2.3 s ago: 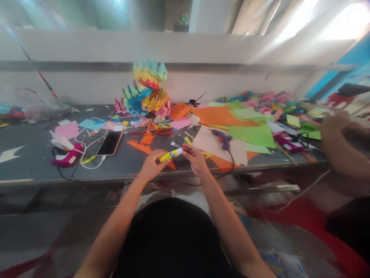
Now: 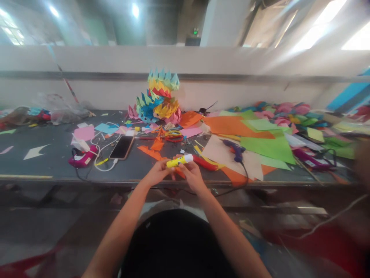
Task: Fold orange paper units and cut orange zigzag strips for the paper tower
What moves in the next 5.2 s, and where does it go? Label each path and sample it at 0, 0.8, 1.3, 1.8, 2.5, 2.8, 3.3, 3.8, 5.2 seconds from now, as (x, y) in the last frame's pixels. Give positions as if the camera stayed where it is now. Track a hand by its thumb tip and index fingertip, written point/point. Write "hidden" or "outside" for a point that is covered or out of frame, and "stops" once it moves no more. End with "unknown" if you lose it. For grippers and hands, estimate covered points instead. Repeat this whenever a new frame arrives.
yellow glue stick: (180, 161) (182, 161) (200, 156) (191, 150) (181, 144) (176, 152) (169, 153) (164, 138) (142, 138)
yellow glue stick cap: (138, 129) (138, 129) (138, 129) (147, 131) (170, 137) (168, 135) (167, 132) (165, 130) (141, 131)
red utility knife: (202, 162) (202, 162) (202, 162) (202, 162) (202, 162) (202, 162) (202, 162) (197, 159) (189, 157)
left hand: (177, 168)/(177, 168) (174, 164)/(173, 169) (156, 138)/(158, 144) unknown
right hand: (179, 164)/(177, 157) (178, 164)/(180, 159) (201, 153)/(198, 150) (190, 151)/(189, 149) (180, 148)/(177, 138) (177, 157)/(174, 146) (170, 153)/(166, 153) (192, 157)/(193, 150) (190, 161)/(186, 152)

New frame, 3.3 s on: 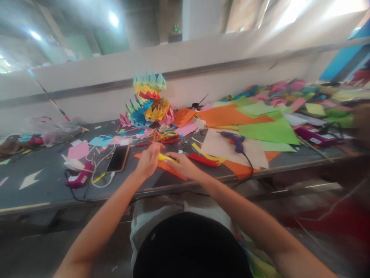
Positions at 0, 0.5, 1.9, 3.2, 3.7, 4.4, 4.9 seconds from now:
yellow glue stick: (164, 158) (158, 142) (137, 146) stops
yellow glue stick cap: (157, 137) (157, 134) (134, 139) stops
red utility knife: (199, 158) (195, 159) (185, 158) (188, 163) (197, 167) (197, 163) (193, 166)
left hand: (159, 146)/(163, 148) (159, 137)/(156, 134) (137, 142)/(134, 137) stops
right hand: (164, 158)/(161, 158) (191, 157)/(190, 149) (188, 161)/(184, 153) (189, 164)/(185, 158) (199, 169)/(195, 163) (197, 165)/(190, 155) (197, 168)/(189, 157)

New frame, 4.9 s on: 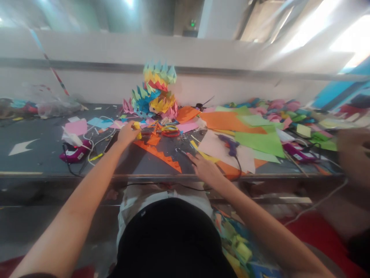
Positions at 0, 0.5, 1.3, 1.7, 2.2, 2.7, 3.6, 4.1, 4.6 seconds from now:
red utility knife: (192, 158) (194, 160) (200, 157) (207, 161) (211, 166) (200, 165) (194, 165) (196, 162) (196, 159)
right hand: (194, 161)/(188, 150) (195, 162)/(189, 151) (199, 158)/(199, 149) (209, 162)/(206, 160) (215, 163)/(206, 172) (203, 172)/(198, 160) stops

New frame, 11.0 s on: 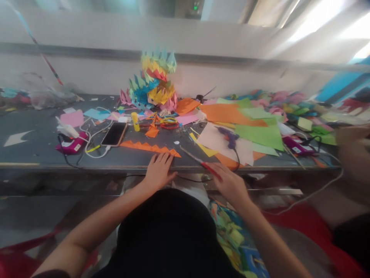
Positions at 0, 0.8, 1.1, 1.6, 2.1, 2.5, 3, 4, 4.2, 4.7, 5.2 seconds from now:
red utility knife: (203, 164) (201, 167) (200, 169) (202, 167) (201, 168) (203, 168) (204, 167) (207, 153) (196, 155) (194, 155) (193, 157)
right hand: (214, 173)/(204, 162) (219, 178)/(204, 168) (218, 179)/(202, 170) (220, 178)/(204, 169) (217, 178)/(202, 169) (218, 178)/(203, 170) (222, 176)/(206, 169) (219, 163)/(207, 155) (205, 161)/(196, 153) (198, 159)/(194, 150) (198, 162)/(194, 153)

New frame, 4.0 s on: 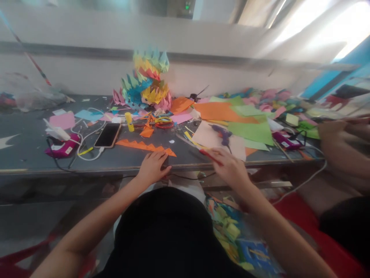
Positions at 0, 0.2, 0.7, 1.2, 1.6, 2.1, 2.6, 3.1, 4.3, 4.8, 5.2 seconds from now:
red utility knife: (202, 151) (191, 153) (189, 153) (188, 155) (188, 156) (196, 159) (189, 157) (190, 158) (189, 159) (190, 159) (200, 166)
right hand: (213, 160)/(201, 153) (200, 159)/(191, 151) (193, 157)/(189, 149) (194, 160)/(189, 152) (193, 161)/(188, 153) (200, 166)/(198, 155) (194, 162)/(189, 153) (194, 161)/(190, 153) (193, 162)/(189, 154) (192, 161)/(189, 152) (210, 173)/(201, 165)

